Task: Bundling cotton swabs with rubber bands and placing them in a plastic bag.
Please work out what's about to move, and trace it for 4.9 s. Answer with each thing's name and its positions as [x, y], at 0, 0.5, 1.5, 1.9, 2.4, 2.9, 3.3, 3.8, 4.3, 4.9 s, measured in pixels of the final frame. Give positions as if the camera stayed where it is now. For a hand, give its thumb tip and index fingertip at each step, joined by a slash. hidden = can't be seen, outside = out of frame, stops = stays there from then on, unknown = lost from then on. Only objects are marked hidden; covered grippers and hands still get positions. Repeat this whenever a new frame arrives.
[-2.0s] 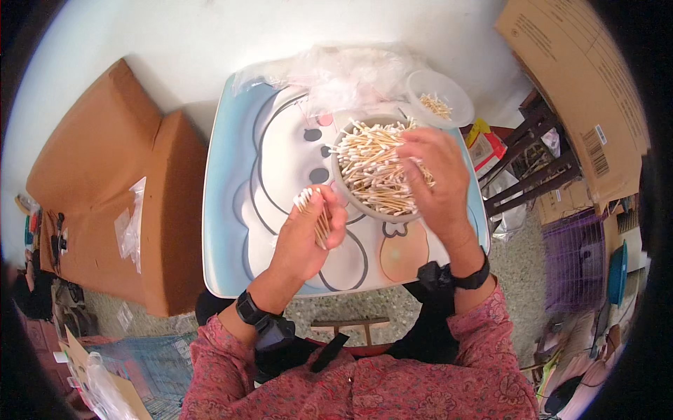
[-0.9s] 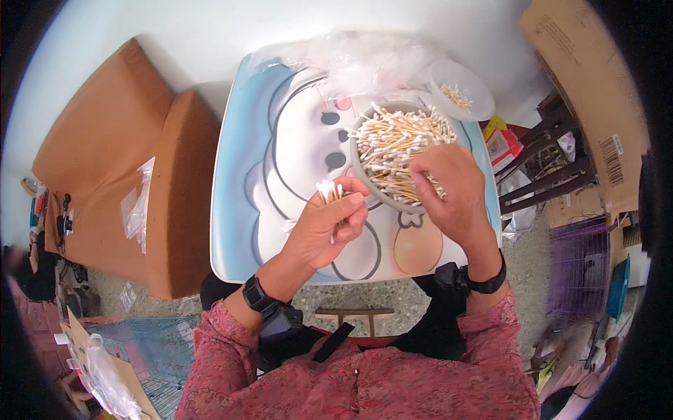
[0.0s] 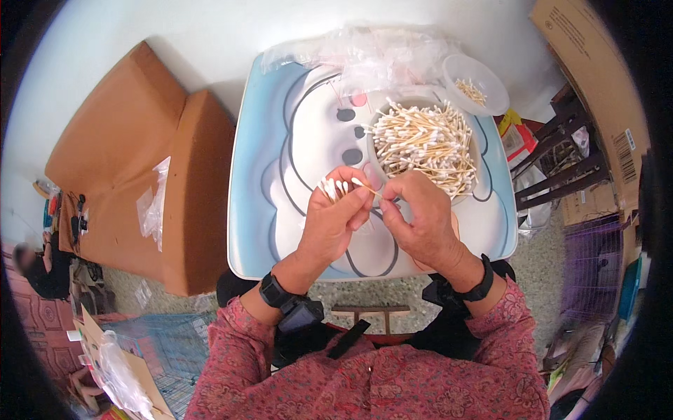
bundle of cotton swabs: [336, 193] [332, 193] [332, 193] [336, 194] [351, 196] [352, 203] [354, 206] [362, 217] [385, 251] [383, 327]
single cotton swab: [374, 192] [370, 191] [378, 190] [382, 191] [387, 190] [383, 197] [382, 201] [377, 209] hidden hidden
left hand: [364, 189]/[363, 180] [360, 188]/[359, 183] [362, 189]/[359, 183] [367, 193]/[363, 185] [373, 194]/[376, 193] [374, 198]/[380, 201] [375, 201]/[383, 203] [372, 189]/[390, 213] [403, 266]/[407, 256] [400, 338]/[403, 312]
right hand: [387, 205]/[393, 197] [385, 205]/[390, 194] [387, 199]/[394, 190] [389, 196]/[396, 189] [394, 191]/[394, 174] [391, 196]/[388, 157] [391, 197]/[387, 166] [390, 196]/[387, 178] [404, 246]/[391, 224] [393, 327]/[394, 322]

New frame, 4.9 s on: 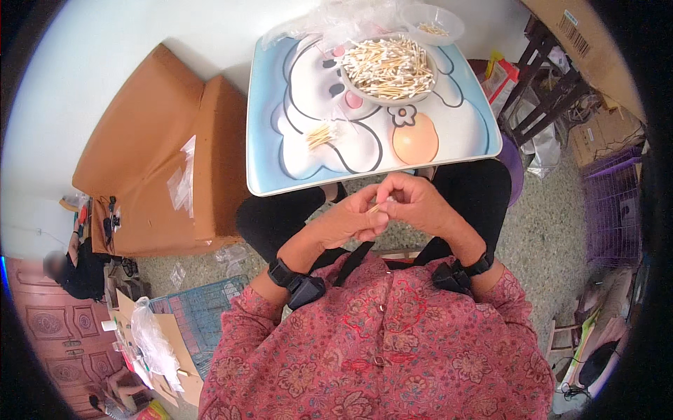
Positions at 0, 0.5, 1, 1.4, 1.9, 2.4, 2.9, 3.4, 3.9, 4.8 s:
bundle of cotton swabs: [374, 209] [368, 196] [368, 187] [373, 183] [388, 184] [394, 187] [395, 187] [388, 187] [382, 160] [394, 154]
small clear plastic bag of swabs: [325, 133] [325, 133] [325, 133] [325, 133] [325, 133] [333, 134] [341, 140] [344, 152] [349, 161] [360, 160]
left hand: [389, 215]/[393, 198] [354, 190]/[363, 193] [357, 176]/[366, 182] [364, 175]/[367, 184] [380, 174]/[381, 184] [328, 117]/[335, 111] [341, 125]/[342, 122] [348, 137]/[348, 128] [355, 138]/[353, 126] [353, 143]/[359, 141]
right hand: [383, 208]/[383, 204] [380, 192]/[382, 187] [377, 182]/[377, 178] [384, 186]/[383, 175] [395, 183]/[395, 181] [406, 184]/[408, 184] [407, 186]/[409, 187] [400, 185]/[402, 186] [394, 159]/[397, 161] [405, 156]/[409, 157]

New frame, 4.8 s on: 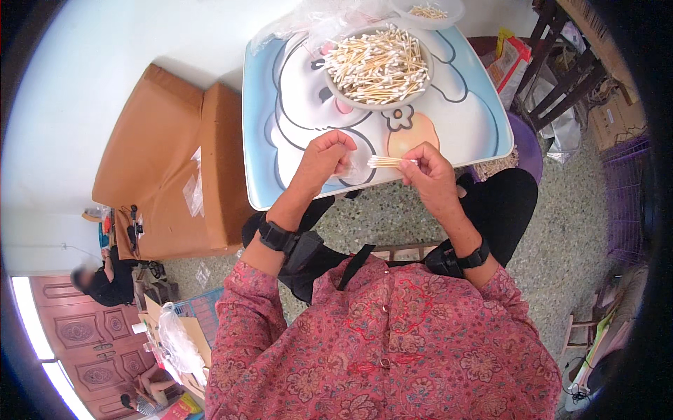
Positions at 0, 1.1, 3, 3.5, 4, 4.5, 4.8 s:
bundle of cotton swabs: [390, 162] [373, 165] hidden hidden hidden hidden hidden
left hand: [346, 153]/[352, 149] [354, 159]/[356, 145] [331, 140]/[341, 125] [340, 133]/[346, 119] [343, 128]/[351, 116] [353, 169]/[382, 171] [368, 183]/[382, 179]
right hand: [402, 163]/[406, 164] [388, 164]/[391, 164] [356, 185]/[338, 149] [362, 178]/[348, 145] [359, 166]/[354, 141] [366, 147]/[358, 135] [363, 155]/[355, 143]

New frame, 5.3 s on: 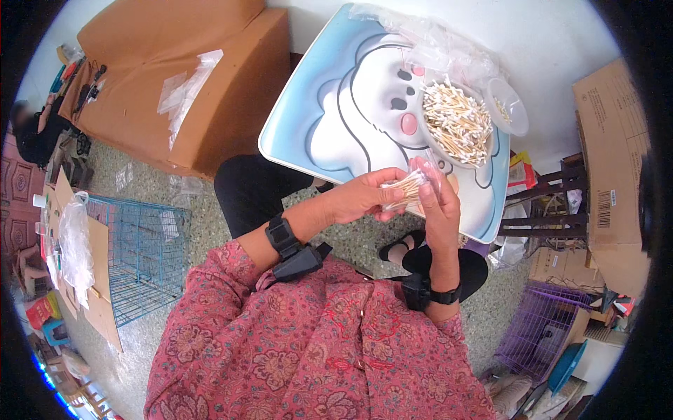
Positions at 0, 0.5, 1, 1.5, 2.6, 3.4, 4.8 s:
small clear plastic bag of swabs: [407, 189] [403, 191] [395, 197] [392, 203] [390, 194] [377, 190] [368, 146]
left hand: [402, 185]/[412, 188] [388, 165]/[405, 176] [386, 168]/[400, 178] [387, 174]/[400, 184] [382, 170]/[399, 177] [364, 165]/[375, 172] [359, 124]/[363, 126]
right hand: [426, 182]/[421, 166] [418, 185]/[414, 173] [403, 194]/[399, 183] [401, 195]/[396, 184] [397, 189]/[400, 178] [408, 186]/[397, 178] [372, 165]/[380, 148]

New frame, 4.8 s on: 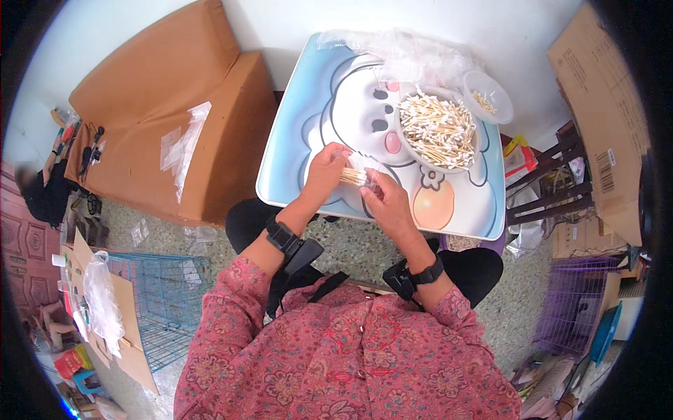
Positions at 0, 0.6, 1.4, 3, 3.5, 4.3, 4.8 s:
small clear plastic bag of swabs: [357, 173] [354, 170] [346, 176] [345, 174] [350, 177] [346, 164] [346, 164]
left hand: [345, 154]/[350, 155] [338, 171]/[337, 149] [353, 187]/[350, 157] [341, 182]/[337, 155] [348, 183]/[343, 154] [349, 189]/[343, 160] [347, 192]/[343, 164]
right hand: [364, 191]/[368, 172] [375, 180]/[379, 172] [416, 191]/[408, 189] unknown

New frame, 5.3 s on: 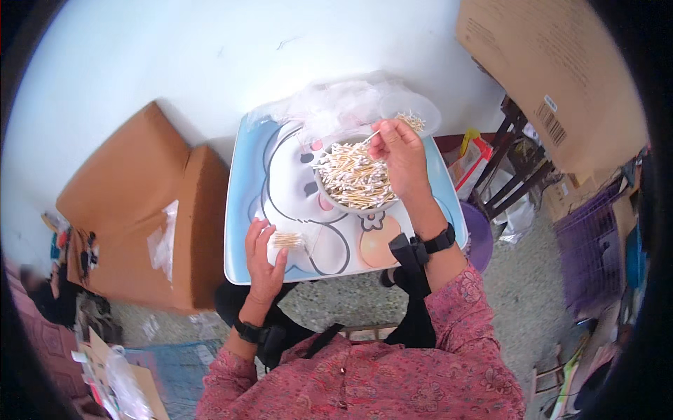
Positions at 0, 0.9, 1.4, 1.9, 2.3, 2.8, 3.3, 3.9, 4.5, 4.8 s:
single cotton swab: [377, 132] [335, 193] [343, 211] [325, 209] [331, 212] [337, 209] [334, 210] [337, 213] [329, 212] [318, 204]
left hand: [287, 246]/[276, 227] [335, 194]/[331, 192] [337, 213]/[334, 212] [325, 210]/[321, 208] [332, 215]/[329, 211] [330, 212]/[328, 207] [327, 214]/[325, 208] [333, 219]/[333, 215] [325, 214]/[331, 216] [317, 205]/[325, 199]
right hand: [384, 126]/[374, 129] [343, 200]/[345, 195] [348, 214]/[350, 209] [333, 213]/[334, 207] [339, 216]/[341, 209] [345, 211]/[346, 203] [344, 213]/[344, 205] [342, 215]/[341, 204] [342, 211]/[341, 192] [336, 218]/[336, 212]

